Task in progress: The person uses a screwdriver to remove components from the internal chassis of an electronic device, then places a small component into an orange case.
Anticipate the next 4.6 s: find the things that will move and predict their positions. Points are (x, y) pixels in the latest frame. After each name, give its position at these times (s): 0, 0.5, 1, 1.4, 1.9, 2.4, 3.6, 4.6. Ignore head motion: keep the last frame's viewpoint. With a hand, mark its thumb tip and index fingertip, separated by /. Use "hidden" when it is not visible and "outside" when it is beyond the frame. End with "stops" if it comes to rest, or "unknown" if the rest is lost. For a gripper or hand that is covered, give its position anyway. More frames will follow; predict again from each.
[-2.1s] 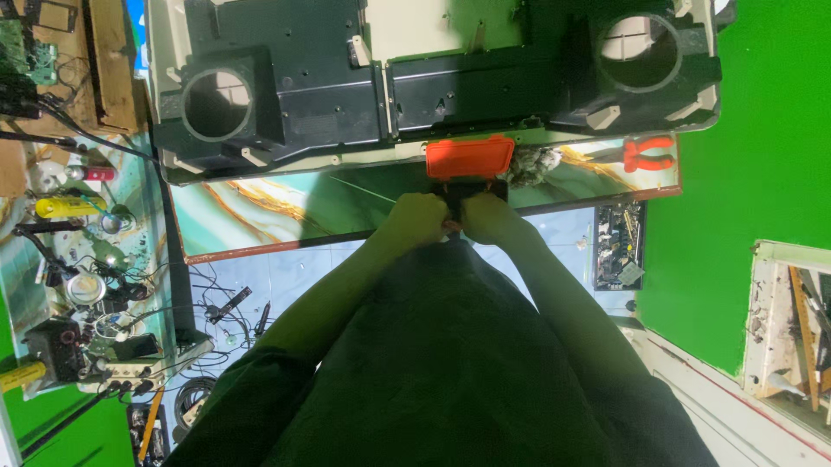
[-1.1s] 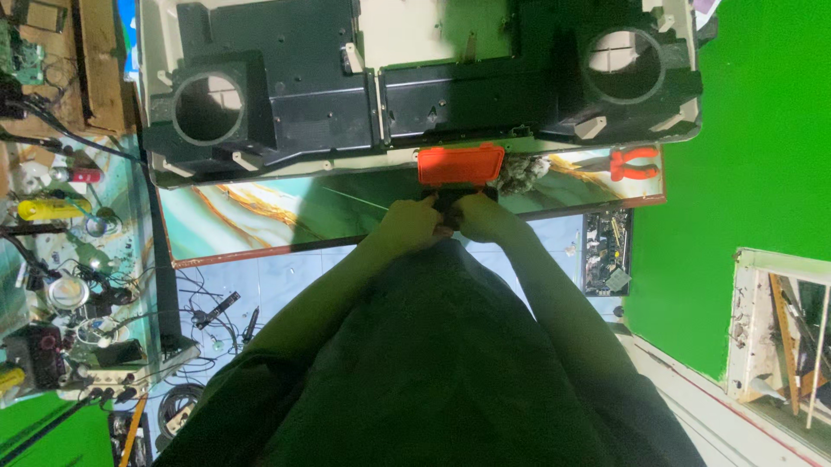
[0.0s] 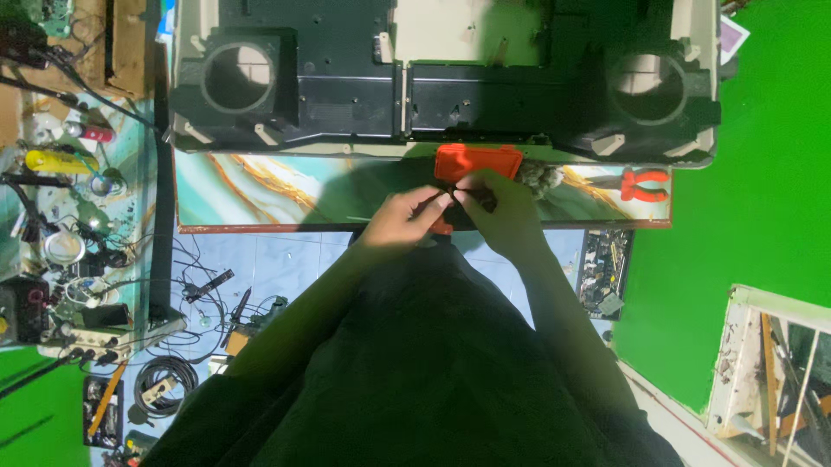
orange-handled screwdriver: (440, 228) (387, 228) (272, 247) (166, 284) (92, 222) (2, 205) outside outside
small screw: (451, 189) (392, 192) (260, 226) (154, 254) (18, 257) outside hidden outside
left hand: (444, 204)/(447, 204) (390, 199)/(405, 199) (260, 219)/(277, 216) (148, 260)/(167, 257) (21, 270)/(19, 256) outside outside outside
right hand: (461, 197)/(464, 188) (396, 201)/(400, 190) (255, 276)/(239, 241) (156, 306)/(151, 285) (85, 228)/(76, 225) outside outside outside

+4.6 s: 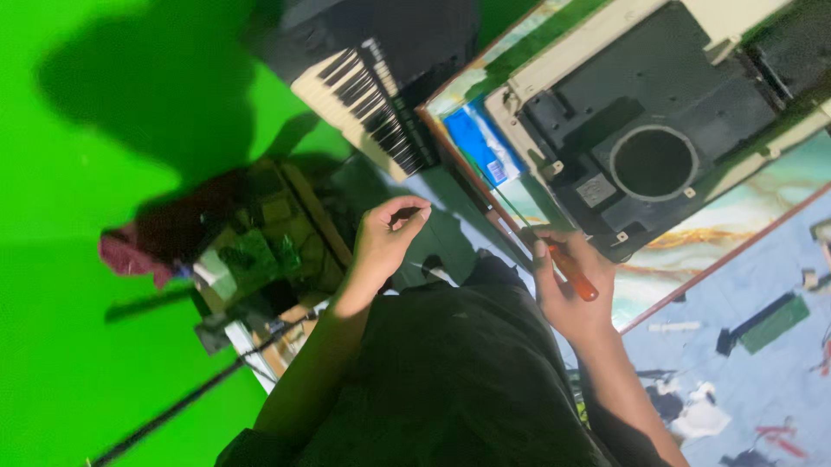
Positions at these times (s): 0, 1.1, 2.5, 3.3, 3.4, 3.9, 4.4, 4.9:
orange-handled screwdriver: (551, 249) (632, 130) (629, 125) (617, 33) (618, 10) (607, 5) (598, 14) (601, 16)
small screw: (430, 205) (552, 76) hidden (608, 76) (606, 69) (590, 64) hidden hidden
left hand: (425, 214)/(426, 207) (543, 83)/(545, 80) (541, 81)/(545, 87) (591, 76)/(600, 77) (592, 70)/(603, 67) (585, 62)/(586, 62) (578, 53)/(574, 55) (578, 47)/(579, 50)
right hand: (539, 244)/(544, 236) (623, 125)/(629, 118) (622, 116)/(628, 113) (609, 71)/(616, 75) (605, 67)/(606, 74) (597, 70)/(594, 68) (559, 95)/(560, 95) (555, 101)/(553, 98)

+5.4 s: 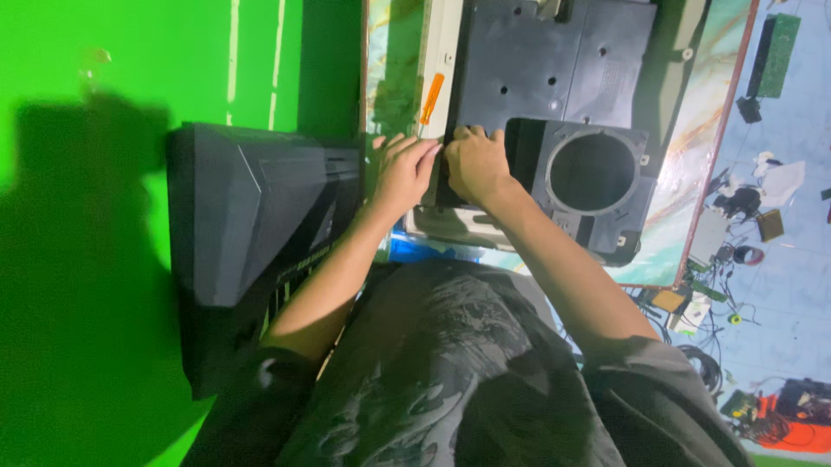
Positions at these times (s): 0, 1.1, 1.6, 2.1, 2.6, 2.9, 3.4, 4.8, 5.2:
orange-handled screwdriver: (428, 106) (428, 105) (415, 109) (418, 108) (483, 153) (511, 179) (481, 181) stops
left hand: (435, 149)/(437, 146) (437, 148)/(436, 147) (432, 149)/(433, 147) (432, 149)/(433, 148) (436, 189)/(447, 185) (474, 181)/(494, 160) (450, 174)/(461, 168) stops
right hand: (459, 172)/(455, 161) (456, 171)/(444, 161) (459, 165)/(448, 151) (452, 168)/(447, 159) (466, 148)/(471, 145) (505, 180)/(510, 175) (464, 185)/(474, 175) (464, 177)/(475, 172) (464, 176)/(477, 174)

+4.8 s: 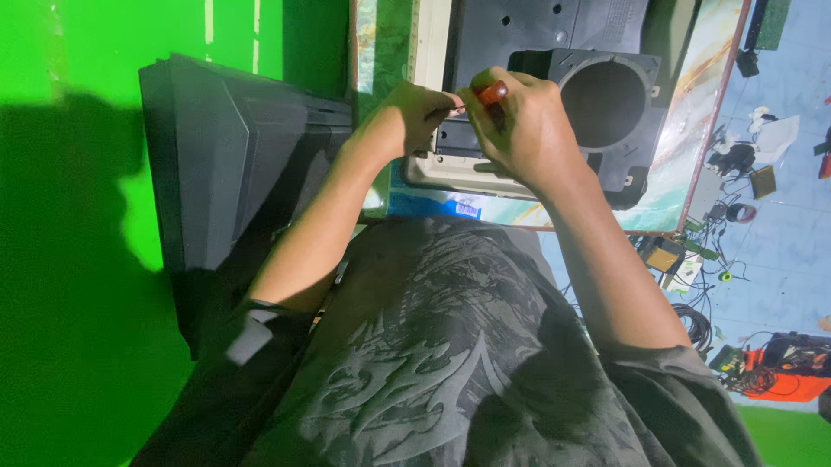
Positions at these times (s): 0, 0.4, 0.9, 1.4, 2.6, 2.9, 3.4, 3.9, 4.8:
orange-handled screwdriver: (483, 97) (486, 98) (485, 97) (478, 93) (472, 95) (483, 97) (466, 84) (475, 86) (479, 78)
left hand: (454, 110)/(463, 101) (452, 110)/(465, 103) (454, 109)/(456, 103) (448, 111)/(448, 111) (447, 111)/(453, 107) (443, 109)/(458, 103) (454, 106)/(452, 104) (453, 112)/(435, 113) (458, 113)/(454, 108)
right hand: (467, 100)/(479, 93) (468, 100)/(481, 97) (469, 114)/(488, 73) (462, 102)/(487, 82) (459, 106)/(482, 91) (467, 107)/(498, 93) (458, 88)/(469, 53) (464, 101)/(486, 70) (479, 91)/(488, 75)

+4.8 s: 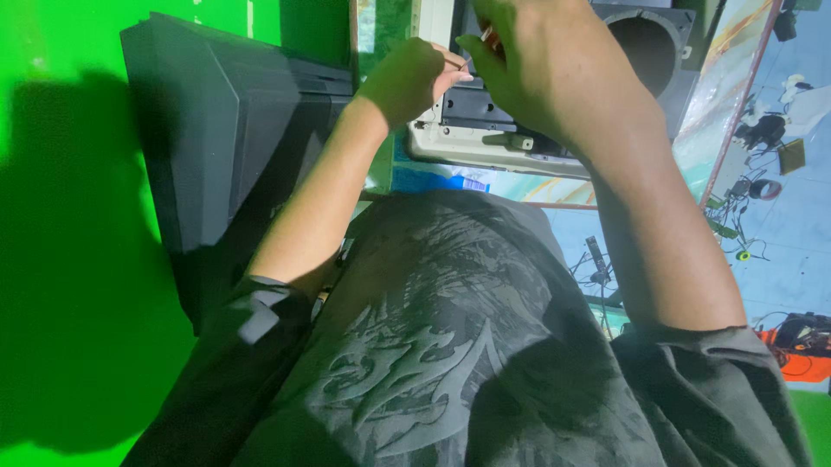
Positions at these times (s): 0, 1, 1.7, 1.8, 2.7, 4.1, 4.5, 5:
left hand: (466, 80)/(462, 75) (465, 91)/(469, 60) (480, 103)/(486, 92) (472, 100)/(476, 88) (480, 84)/(484, 72) (468, 83)/(471, 80) (468, 94)/(469, 82) (453, 108)/(453, 99)
right hand: (488, 52)/(499, 33) (461, 80)/(486, 59) (488, 96)/(486, 80) (492, 102)/(483, 72) (484, 84)/(494, 69) (473, 82)/(478, 53) (477, 91)/(472, 68) (467, 101)/(451, 81)

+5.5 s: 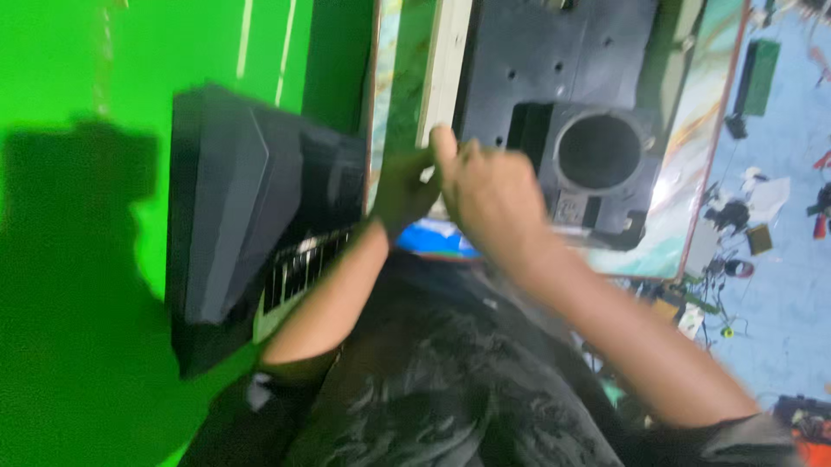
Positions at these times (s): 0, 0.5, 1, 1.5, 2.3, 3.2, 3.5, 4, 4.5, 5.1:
orange-handled screwdriver: hidden hidden hidden hidden (452, 133) (417, 150) (422, 153) (433, 169) (626, 159) outside
left hand: (447, 168)/(451, 156) (462, 152)/(468, 138) (481, 159)/(489, 148) (479, 152)/(486, 136) (449, 145)/(456, 136) (418, 167)/(421, 182) (419, 175)/(423, 184) (440, 182)/(443, 158) (652, 187)/(671, 155) outside
right hand: (461, 169)/(456, 145) (473, 156)/(470, 131) (496, 156)/(483, 129) (485, 151)/(488, 118) (453, 156)/(470, 133) (522, 197)/(530, 198) (529, 195)/(535, 191) (566, 211)/(575, 175) (774, 292)/(825, 256) outside

